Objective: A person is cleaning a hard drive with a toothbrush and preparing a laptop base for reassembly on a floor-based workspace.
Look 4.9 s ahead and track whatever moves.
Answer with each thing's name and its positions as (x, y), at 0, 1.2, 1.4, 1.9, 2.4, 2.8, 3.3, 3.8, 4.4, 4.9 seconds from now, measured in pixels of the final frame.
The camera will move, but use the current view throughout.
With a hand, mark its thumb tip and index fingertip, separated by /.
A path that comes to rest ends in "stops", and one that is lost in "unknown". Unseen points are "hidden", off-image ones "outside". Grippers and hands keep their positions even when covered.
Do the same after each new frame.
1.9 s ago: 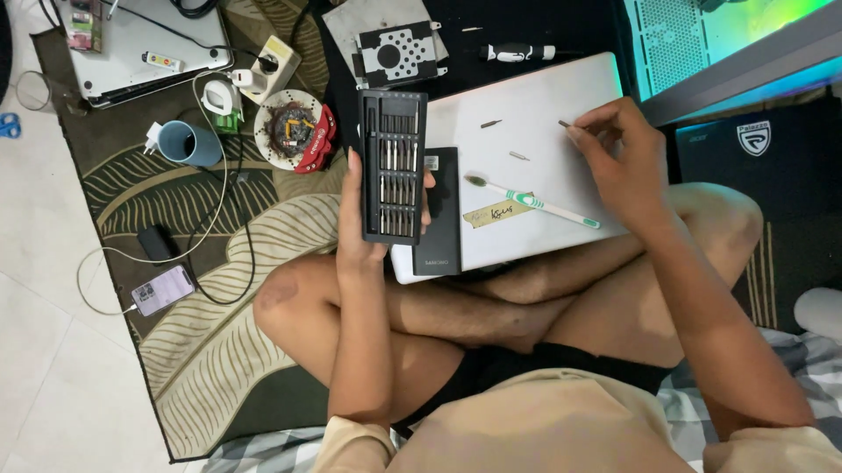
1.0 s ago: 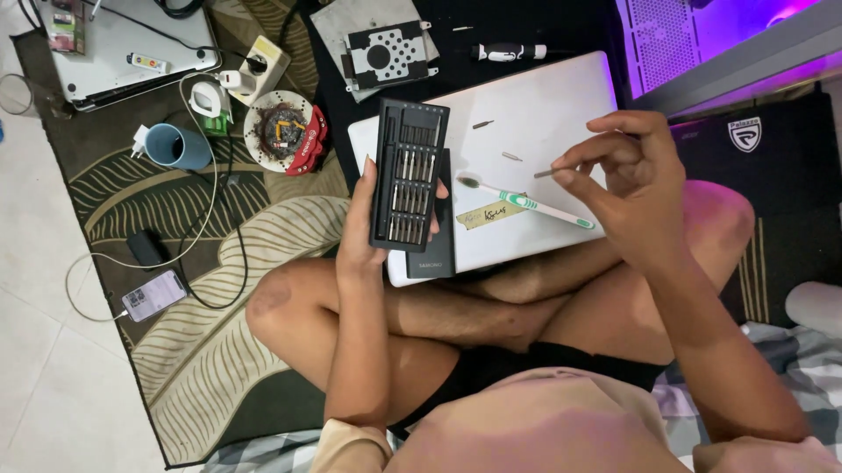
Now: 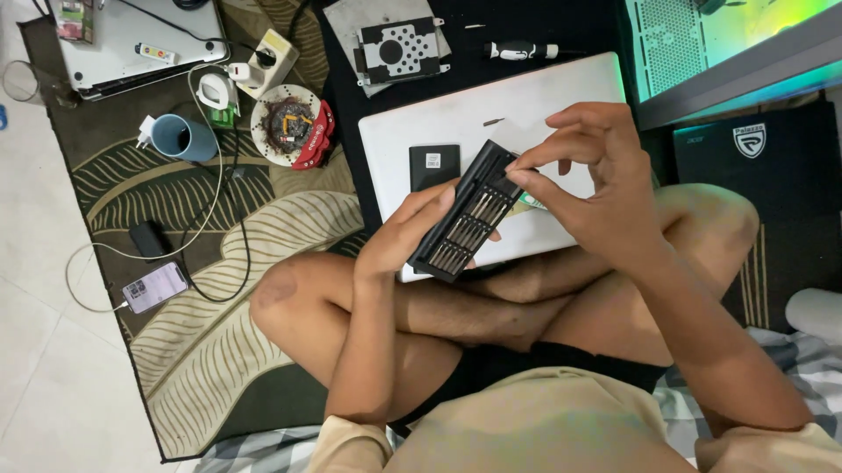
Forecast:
black screwdriver bit tray: (470, 212) (466, 204) (436, 179) (437, 175) (466, 198) (464, 204) (466, 211) (469, 214) (471, 215) (426, 180)
small silver screwdriver bit: (523, 155) (523, 155) (523, 155) (519, 154) (511, 170) (497, 171) (495, 173) hidden hidden hidden
left hand: (453, 191)/(495, 183) (442, 187)/(488, 176) (404, 164)/(457, 165) (403, 159)/(457, 168) (454, 192)/(488, 171) (453, 192)/(487, 170) (448, 195)/(493, 193) (446, 198)/(491, 194) (447, 201)/(491, 190) (389, 167)/(443, 155)
right hand: (516, 173)/(542, 133) (519, 167)/(534, 158) (579, 113)/(573, 108) (525, 152)/(527, 153) (526, 162)/(523, 138) (515, 158)/(510, 149) (522, 167)/(517, 155) (530, 172)/(557, 141) (532, 175)/(499, 179) (553, 122)/(535, 112)

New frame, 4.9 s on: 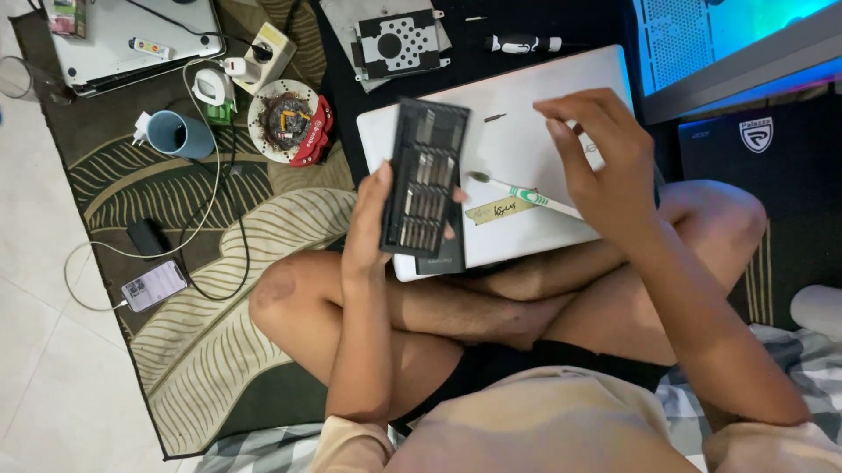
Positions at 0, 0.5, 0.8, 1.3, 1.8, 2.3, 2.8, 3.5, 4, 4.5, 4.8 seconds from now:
black screwdriver bit tray: (425, 177) (432, 169) (456, 187) (468, 207) (468, 199) (470, 198) (438, 169) (443, 168) stops
small dark screwdriver bit: (495, 117) (498, 123) (528, 136) (504, 166) hidden hidden hidden hidden hidden hidden hidden
thin silver screwdriver bit: (475, 18) (475, 18) (475, 18) (475, 18) (475, 18) (475, 18) (475, 18) (475, 12) (485, 129) (470, 133) hidden
left hand: (387, 164)/(442, 152) (397, 155)/(449, 155) (435, 175)/(478, 173) (455, 189)/(495, 190) (444, 180)/(486, 177) (447, 183)/(486, 189) (409, 153)/(454, 147) (413, 154)/(460, 158) stops
right hand: (556, 117)/(537, 107) (507, 120)/(508, 116) (531, 138)/(547, 133) (528, 162)/(515, 158) (541, 165)/(499, 159) (551, 172)/(492, 150) (558, 28)/outside (485, 17)/(483, 8) (499, 112)/(496, 116) (475, 126)/(466, 121) (499, 108)/(486, 107)

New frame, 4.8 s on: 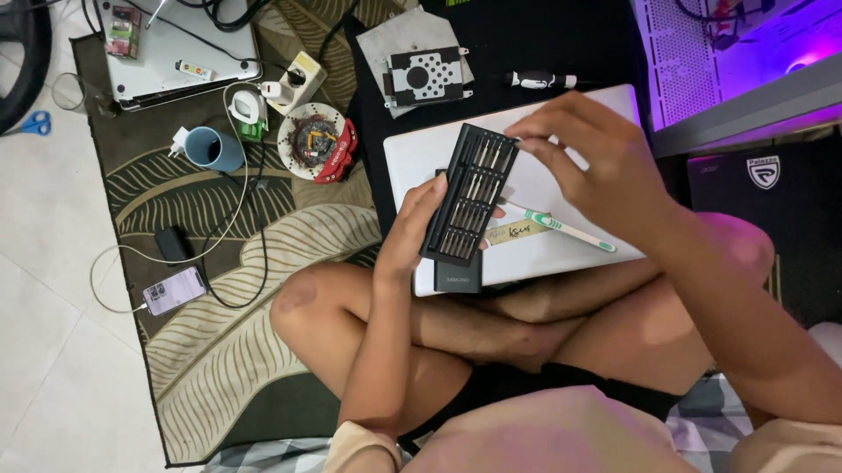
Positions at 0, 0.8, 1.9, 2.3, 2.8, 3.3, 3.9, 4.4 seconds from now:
black screwdriver bit tray: (470, 194) (467, 195) (466, 194) (464, 189) (453, 195) (346, 209) (351, 254) (436, 259)
black bit case sleeve: (457, 275) (457, 275) (457, 275) (457, 275) (457, 275) (446, 224) (491, 321) (550, 339)
black and white screwdriver: (542, 80) (544, 79) (542, 64) stops
left hand: (445, 178)/(482, 179) (441, 177)/(482, 183) (440, 175)/(482, 181) (437, 171)/(483, 178) (423, 179)/(467, 179) (312, 231)/(335, 186) (344, 278)/(333, 222) (433, 299)/(442, 234)
right hand: (524, 137)/(513, 136) (569, 82)/(568, 68) (561, 66)/(562, 51) (520, 186)/(516, 158) (482, 236)/(493, 192) (437, 272)/(460, 208) (507, 363)/(526, 301) (559, 381)/(606, 350)

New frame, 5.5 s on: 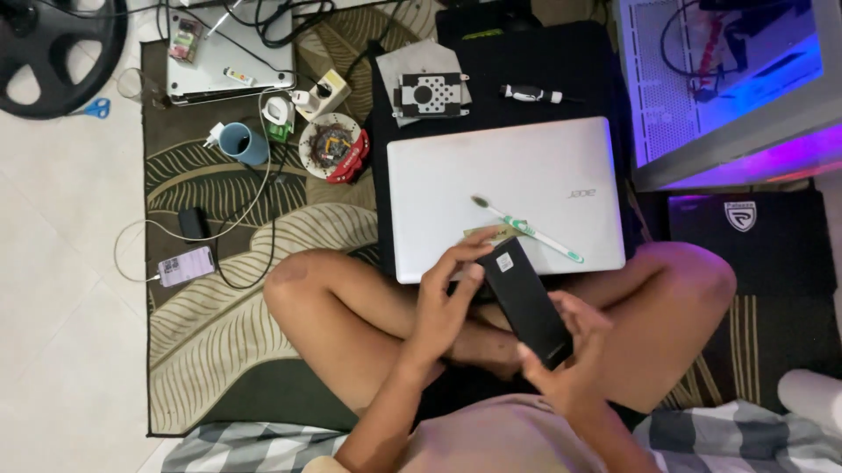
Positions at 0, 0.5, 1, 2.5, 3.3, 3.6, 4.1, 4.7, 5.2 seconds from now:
black bit case sleeve: (525, 302) (579, 59) (553, 47) (553, 57) stops
green and white toothbrush: (528, 229) (528, 229) (528, 229) (528, 229) (517, 226) (453, 213) (649, 220) (656, 289) (640, 275)
left hand: (478, 266)/(493, 254) (461, 217)/(469, 197) (461, 217)/(468, 193) (407, 68)/(379, 52) (408, 222)/(386, 193) (401, 231)/(389, 203) (415, 232)/(385, 199) (409, 229)/(395, 205) (412, 235)/(400, 213)
right hand: (525, 347)/(569, 309) (575, 119)/(612, 18) (571, 56)/(566, 20) (639, 259)/(631, 240) (517, 245)/(531, 236) (485, 242)/(464, 213) (621, 229)/(647, 263) (596, 257)/(614, 266) (553, 255)/(599, 250)

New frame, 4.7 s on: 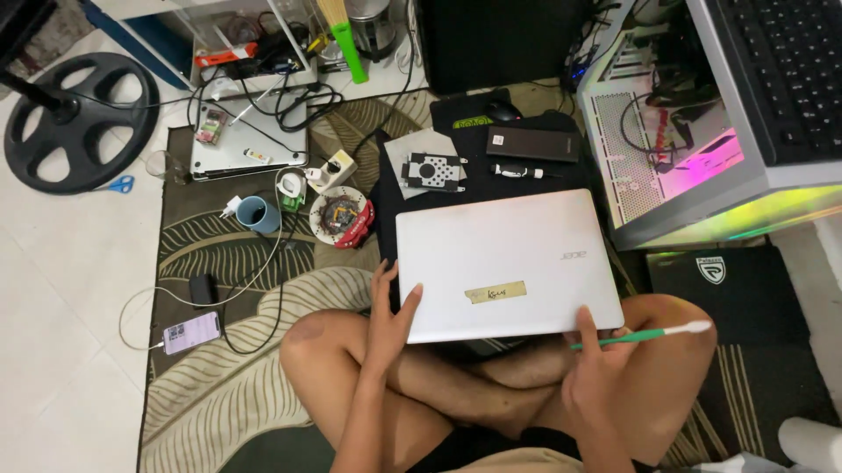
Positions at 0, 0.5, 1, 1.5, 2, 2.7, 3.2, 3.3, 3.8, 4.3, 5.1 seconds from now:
white Acer laptop with black base: (508, 265) (506, 264) (511, 265) (489, 256) (304, 400) (451, 333) (505, 282) (505, 281) (499, 261) (509, 264) (512, 267)
green and white toothbrush: (641, 336) (625, 321) (626, 326) (642, 341) (619, 331) (597, 321) (651, 286) (649, 279) (618, 246) (620, 263) (511, 283)
left hand: (417, 289)/(402, 268) (419, 294)/(407, 275) (421, 297)/(408, 281) (405, 299)/(403, 258) (357, 316)/(374, 281) (369, 294)/(405, 281) (393, 287)/(420, 280) (416, 290)/(419, 277) (421, 265)/(407, 262) (424, 266)/(404, 257) (414, 265)/(413, 238)
right hand: (587, 310)/(604, 319) (548, 309)/(590, 304) (563, 306)/(597, 303) (520, 334)/(573, 358) outside (563, 345)/(585, 360) (604, 294)/(632, 317) (605, 289)/(637, 314) (578, 276)/(610, 276) (581, 297)/(620, 299) (529, 295)/(529, 288)

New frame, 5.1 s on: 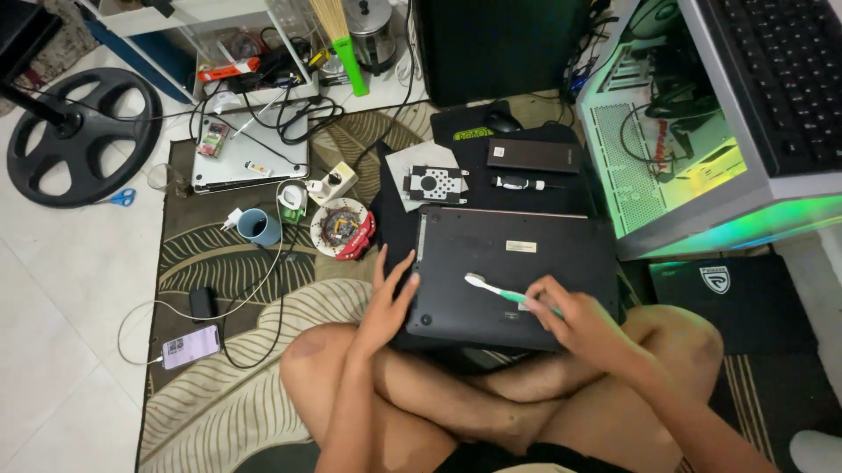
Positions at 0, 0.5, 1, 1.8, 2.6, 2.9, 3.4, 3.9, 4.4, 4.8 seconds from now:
green and white toothbrush: (513, 296) (475, 257) (455, 230) (478, 300) (506, 374) (635, 306) (650, 368) (493, 344) (449, 290) (514, 272)
left hand: (415, 279)/(414, 251) (399, 263)/(409, 248) (426, 275)/(419, 238) (429, 284)/(430, 254) (432, 281)/(430, 251) (431, 282)/(430, 252) (432, 282)/(430, 252) (368, 271)/(381, 256) (389, 275)/(386, 248) (421, 295)/(392, 249)
right hand: (532, 308)/(531, 301) (502, 274)/(481, 262) (470, 241)/(453, 228) (501, 325)/(484, 297) (533, 402)/(511, 372) (648, 320)/(638, 301) (675, 400)/(661, 371) (520, 372)/(498, 345) (472, 296)/(452, 291) (540, 289)/(527, 278)

